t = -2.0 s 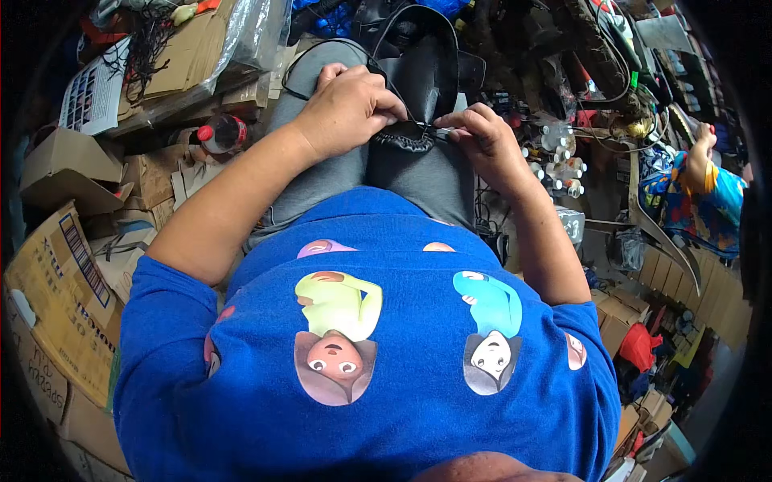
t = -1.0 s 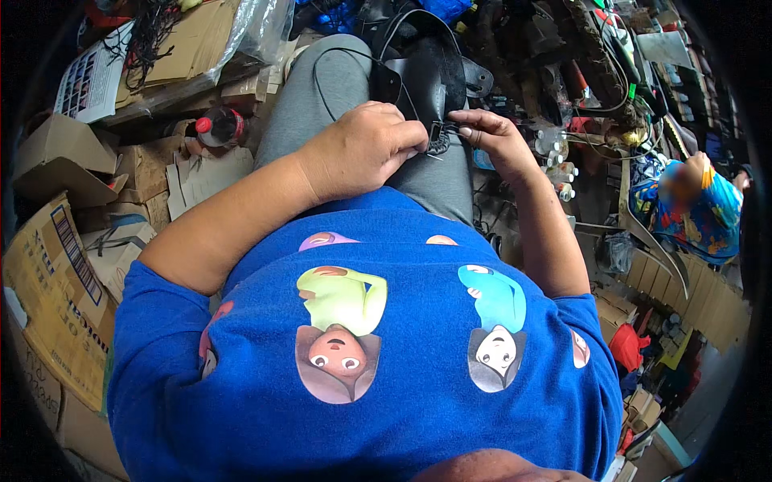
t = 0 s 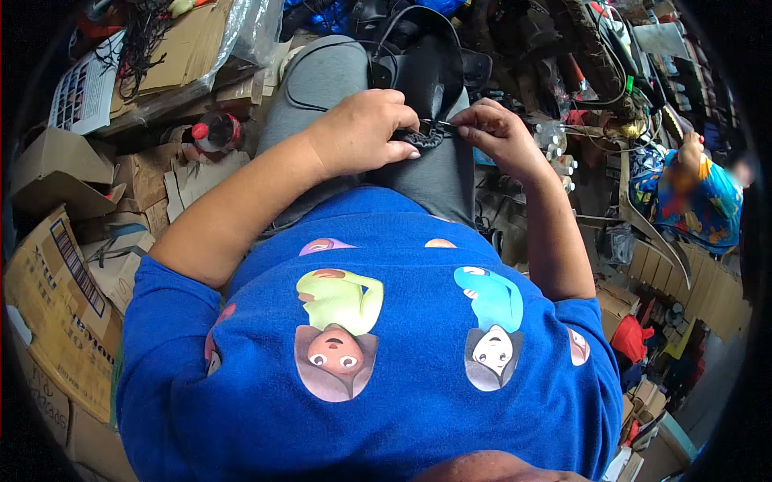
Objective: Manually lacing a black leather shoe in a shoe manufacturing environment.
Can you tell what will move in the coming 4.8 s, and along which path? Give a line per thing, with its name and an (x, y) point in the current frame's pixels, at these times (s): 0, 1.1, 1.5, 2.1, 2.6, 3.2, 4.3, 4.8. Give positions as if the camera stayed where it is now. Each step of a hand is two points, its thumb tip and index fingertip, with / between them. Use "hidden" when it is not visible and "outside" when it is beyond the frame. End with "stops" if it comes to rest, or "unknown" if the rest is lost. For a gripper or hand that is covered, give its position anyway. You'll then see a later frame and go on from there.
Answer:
black lacing cord: (393, 72) (393, 72) (391, 76) (394, 82) (400, 87) (401, 89) (396, 76) (399, 77)
left hand: (410, 153)/(409, 132) (392, 109)/(412, 103) (366, 109)/(389, 99) (378, 128)/(385, 121) (385, 123)/(396, 117) (384, 124)/(396, 120) (393, 115)/(402, 115) (387, 121)/(400, 122)
right hand: (459, 131)/(452, 123) (462, 139)/(447, 121) (456, 133)/(437, 121) (461, 148)/(435, 127) (463, 138)/(434, 124) (454, 136)/(434, 127) stops

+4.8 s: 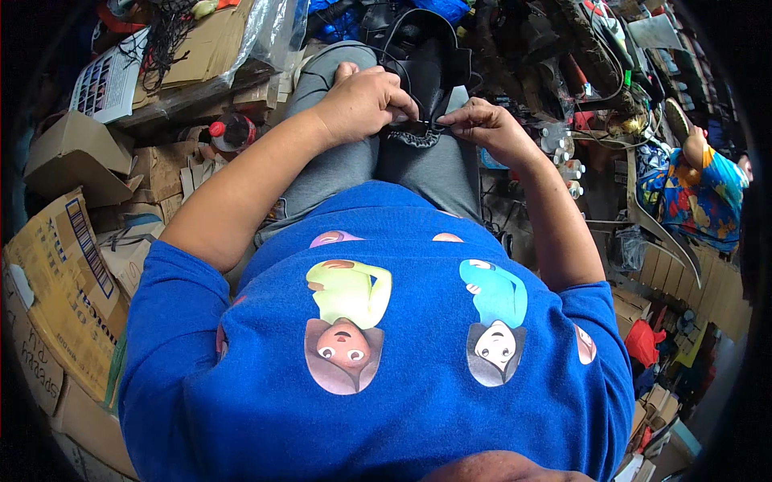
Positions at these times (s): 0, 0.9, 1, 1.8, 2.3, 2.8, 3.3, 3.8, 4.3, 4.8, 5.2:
left hand: (396, 119)/(409, 120) (405, 127)/(410, 124) (405, 127)/(410, 124) (407, 124)/(412, 123) (412, 124)/(410, 123) (414, 127)/(410, 124) (393, 130)/(395, 124) (396, 123)/(407, 117) (391, 124)/(406, 119) (399, 132)/(407, 128) (397, 127)/(405, 125)

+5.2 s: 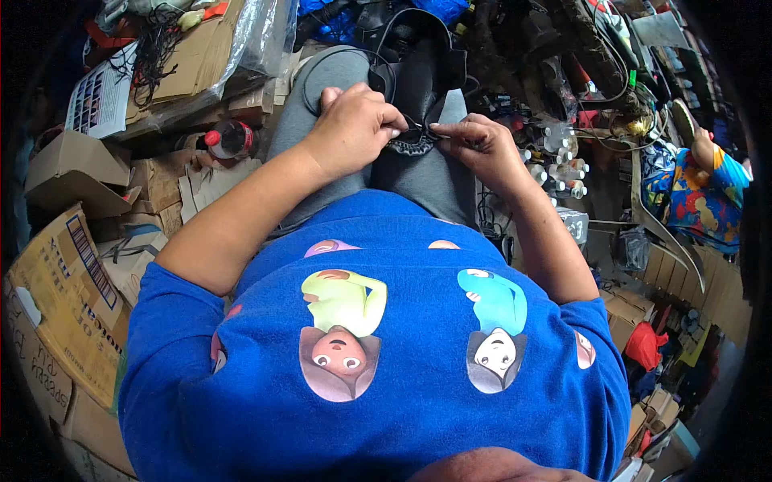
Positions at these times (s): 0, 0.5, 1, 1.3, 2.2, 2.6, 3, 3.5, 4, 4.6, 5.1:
black lacing cord: (393, 82) (394, 81) (394, 81) (393, 82) (394, 80) (394, 78) (391, 70) (392, 71) (393, 73) (373, 56) (391, 76)
left hand: (391, 133)/(399, 131) (400, 130)/(402, 125) (379, 127)/(391, 119) (384, 125)/(398, 121) (391, 130)/(404, 125) (394, 124)/(408, 121) (396, 115)/(411, 116) (386, 122)/(410, 124) (380, 122)/(410, 125) (396, 117)/(412, 117) (409, 130)/(408, 119)
right hand: (446, 148)/(434, 129) (441, 144)/(435, 125) (453, 144)/(431, 121) (454, 141)/(441, 126) (460, 137)/(441, 126) (455, 142)/(445, 122) (452, 139)/(436, 124) (458, 147)/(438, 127) (462, 149)/(436, 128) (455, 145)/(432, 126) (436, 137)/(431, 124)

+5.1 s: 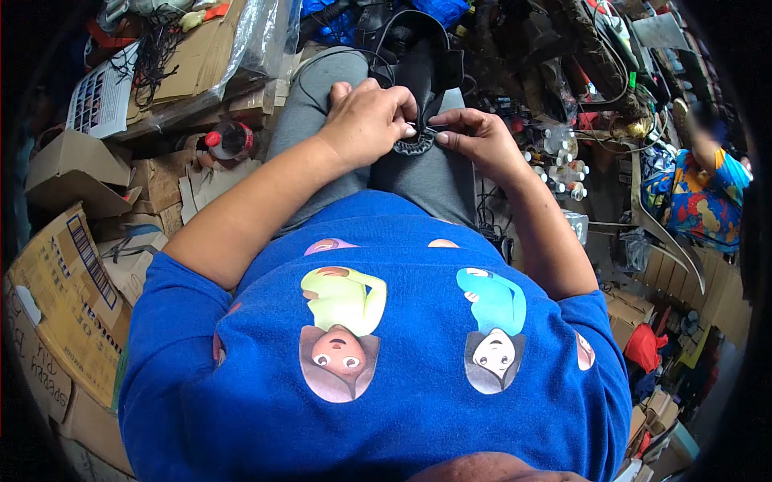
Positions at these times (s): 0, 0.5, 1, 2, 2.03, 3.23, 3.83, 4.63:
black lacing cord: (391, 77) (420, 128) (442, 139) (446, 126) (444, 127) (422, 136) (439, 129) (428, 127)
left hand: (409, 132)/(407, 121) (392, 130)/(391, 123) (403, 126)/(408, 122) (423, 132)/(411, 127) (417, 130)/(408, 127) (369, 158)/(372, 154) (302, 98)/(311, 68) (414, 127)/(427, 122)
right hand: (436, 138)/(430, 125) (457, 133)/(461, 133) (491, 157)/(493, 155) (470, 126)/(472, 120) (467, 127)/(468, 123) (464, 152)/(458, 157) (522, 180)/(510, 168) (444, 145)/(438, 133)

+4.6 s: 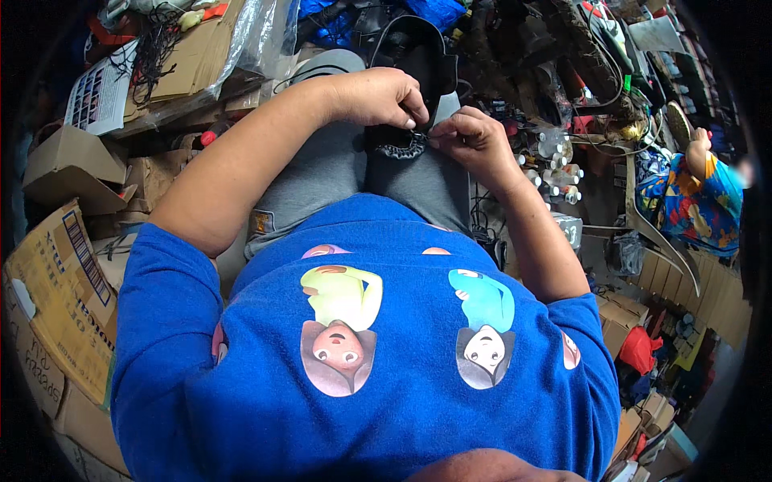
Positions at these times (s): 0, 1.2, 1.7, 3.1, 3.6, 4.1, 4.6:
black lacing cord: (422, 130) (413, 117) (426, 132) (433, 139) (436, 142) (433, 130) (430, 130)
left hand: (408, 129)/(421, 124) (396, 112)/(412, 84) (357, 109)/(354, 98) (380, 75)/(381, 52) (426, 120)/(429, 74) (419, 112)/(420, 97) (413, 108)/(429, 107)
right hand: (437, 147)/(432, 135) (434, 139)/(434, 134) (488, 157)/(483, 137) (515, 131)/(513, 120) (449, 159)/(464, 159) (466, 151)/(453, 135) (458, 142)/(444, 128)

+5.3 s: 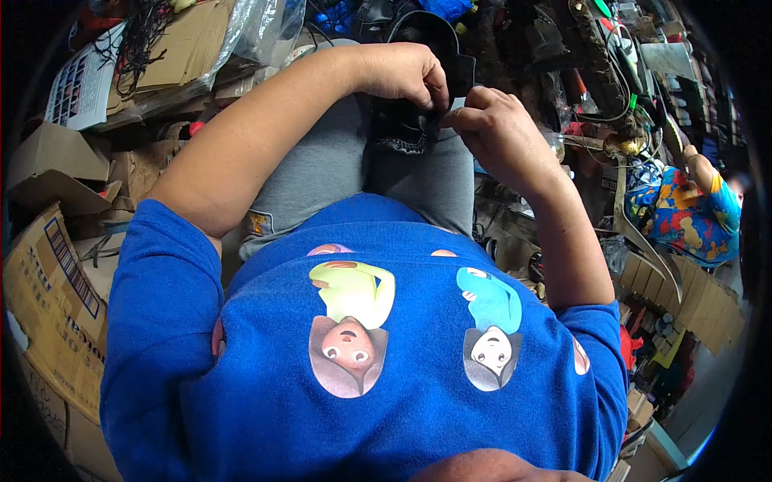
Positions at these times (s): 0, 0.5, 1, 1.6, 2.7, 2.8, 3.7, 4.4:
black lacing cord: (437, 127) (436, 135) (432, 132) (439, 130) (410, 120) (413, 125) (419, 132) (425, 131)
left hand: (424, 110)/(439, 111) (422, 115)/(440, 113) (424, 116)/(440, 110) (415, 124)/(442, 109) (373, 123)/(391, 117) (378, 124)/(399, 119) (386, 129)/(405, 126) (400, 124)/(414, 124)
right hand: (465, 129)/(448, 121) (467, 152)/(451, 136) (458, 144)/(443, 132) (465, 139)/(446, 129) (467, 155)/(442, 137) (473, 150)/(444, 134) (461, 142)/(441, 131) (456, 142)/(437, 131)

